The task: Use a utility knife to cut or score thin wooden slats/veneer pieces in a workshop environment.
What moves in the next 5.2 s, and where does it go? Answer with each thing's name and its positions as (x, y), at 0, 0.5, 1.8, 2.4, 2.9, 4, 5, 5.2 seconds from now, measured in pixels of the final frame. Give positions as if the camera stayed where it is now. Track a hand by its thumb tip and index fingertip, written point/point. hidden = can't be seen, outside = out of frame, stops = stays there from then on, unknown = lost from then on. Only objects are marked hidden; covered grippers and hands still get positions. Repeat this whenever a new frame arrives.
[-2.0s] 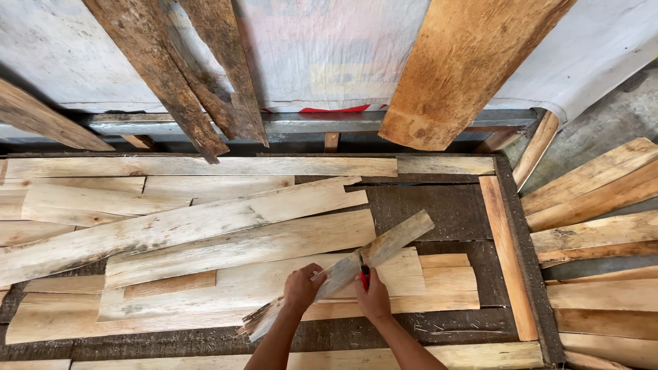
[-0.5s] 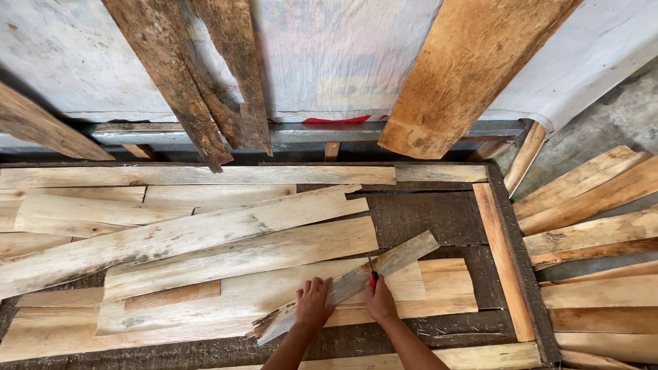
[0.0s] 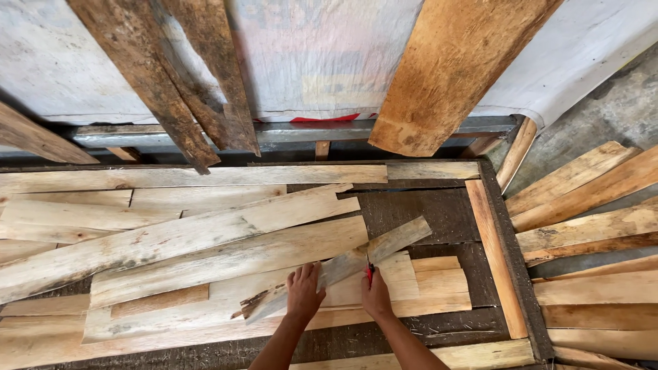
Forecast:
red utility knife: (369, 273) (374, 233) (402, 185) (402, 183) (401, 183) (347, 177) stops
short gray-stained veneer strip with a ragged end: (339, 268) (353, 223) (388, 173) stops
left hand: (323, 290)/(318, 262) (336, 241)/(333, 215) (366, 183)/(370, 167) (371, 181)/(375, 166) (373, 180)/(376, 166) (313, 180)/(308, 173) (309, 177)/(304, 174) (308, 175)/(307, 176)
right hand: (364, 274)/(365, 269) (370, 234)/(370, 227) (397, 186)/(398, 182) (396, 185)/(394, 185) (396, 184)/(397, 180) (347, 182)/(350, 173) stops

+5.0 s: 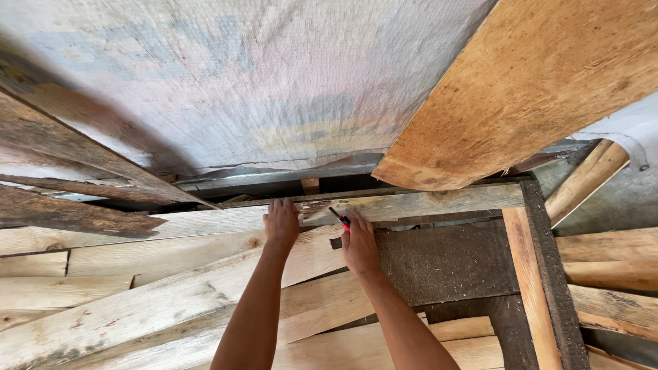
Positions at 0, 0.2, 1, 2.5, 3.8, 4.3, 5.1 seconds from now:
red utility knife: (343, 222) (344, 222) (344, 221) (315, 228) (312, 228) (311, 230) (315, 236)
left hand: (297, 213)/(291, 208) (295, 210)/(294, 210) (304, 219)/(302, 204) (307, 227)/(307, 203) stops
right hand: (346, 232)/(350, 216) (346, 232)/(350, 216) (347, 230)/(351, 216) (316, 243)/(324, 221) (312, 247)/(322, 222) (312, 247)/(321, 224) (316, 250)/(322, 229)

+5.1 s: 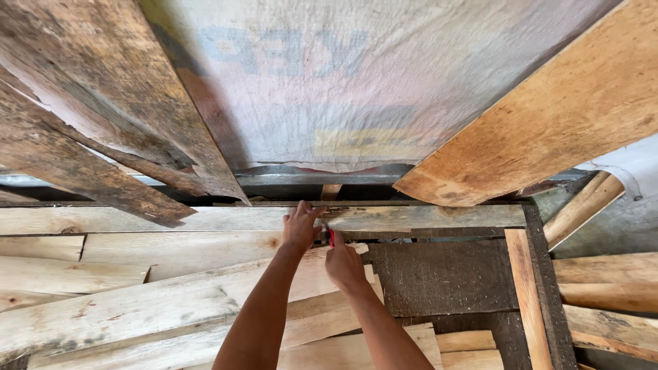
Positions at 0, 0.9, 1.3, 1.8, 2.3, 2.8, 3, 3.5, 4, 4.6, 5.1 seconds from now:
red utility knife: (330, 236) (327, 228) (339, 234) (347, 214) (351, 215) (363, 214) (369, 211) (376, 209) stops
left hand: (320, 231)/(325, 208) (320, 231)/(325, 207) (321, 231)/(325, 207) (323, 230)/(321, 217) (329, 232)/(326, 220) (333, 237)/(324, 209) (323, 227)/(317, 202) (330, 227)/(323, 204) (323, 229)/(315, 205) (330, 230)/(324, 200) (329, 230)/(318, 199)
right hand: (331, 250)/(336, 231) (326, 240)/(337, 224) (337, 245)/(344, 230) (345, 227)/(353, 213) (349, 229)/(355, 212) (361, 227)/(366, 211) (367, 223)/(373, 207) (371, 221)/(379, 204) stops

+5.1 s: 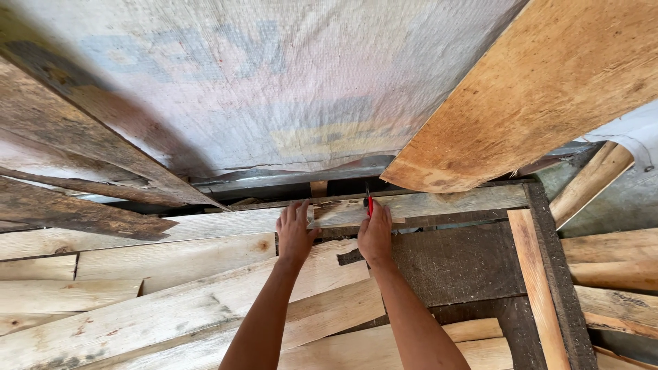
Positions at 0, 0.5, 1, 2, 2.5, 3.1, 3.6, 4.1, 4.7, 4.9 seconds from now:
red utility knife: (370, 206) (366, 205) (323, 227) (315, 225) (313, 226) (312, 227) (312, 227) (312, 230) (313, 239) (314, 242)
left hand: (321, 230)/(307, 200) (302, 227)/(301, 218) (304, 232)/(307, 219) (303, 238)/(310, 222) (302, 239)/(309, 224) (300, 230)/(300, 216) stops
right hand: (367, 218)/(372, 200) (365, 217)/(369, 200) (321, 246)/(333, 216) (314, 245)/(324, 215) (310, 245)/(321, 216) (312, 248)/(321, 217) (307, 246)/(321, 219) (310, 252)/(322, 222) (310, 262)/(322, 230) (311, 268)/(322, 236)

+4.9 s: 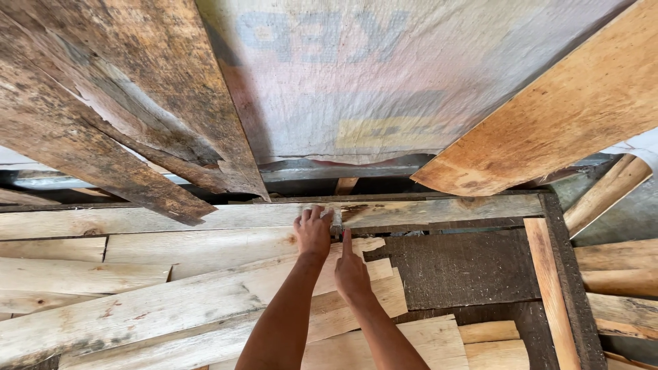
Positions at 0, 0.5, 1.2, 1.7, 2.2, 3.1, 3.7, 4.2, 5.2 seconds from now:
red utility knife: (343, 235) (349, 238) (357, 221) (347, 221) (344, 222) (346, 220) (344, 222) (351, 235) (346, 230)
right hand: (340, 261)/(352, 230) (347, 258)/(360, 229) (356, 236)/(367, 212) (345, 238)/(357, 212) (345, 239)/(354, 211) (345, 239)/(357, 212) (345, 241)/(354, 213) (350, 255)/(361, 227) (344, 250)/(354, 222)

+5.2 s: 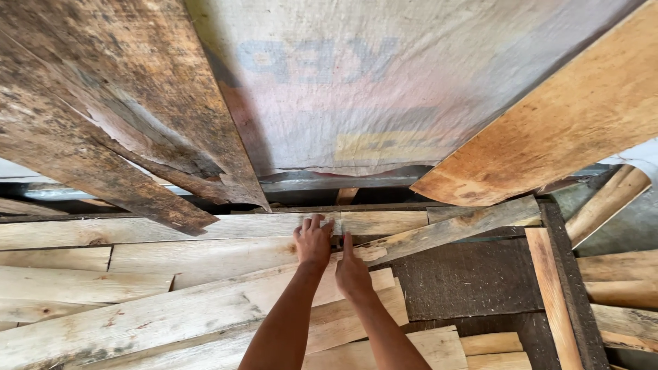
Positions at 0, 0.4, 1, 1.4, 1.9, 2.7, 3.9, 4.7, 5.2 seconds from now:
red utility knife: (343, 241) (348, 242) (344, 231) (344, 230) (343, 234) (344, 248) (344, 233) (345, 247) (343, 254)
right hand: (342, 260)/(352, 232) (345, 264)/(358, 236) (342, 249)/(354, 222) (341, 247)/(354, 220) (343, 250)/(353, 223) (343, 272)/(353, 242) (343, 252)/(355, 224) (343, 269)/(353, 241) (341, 274)/(353, 247)

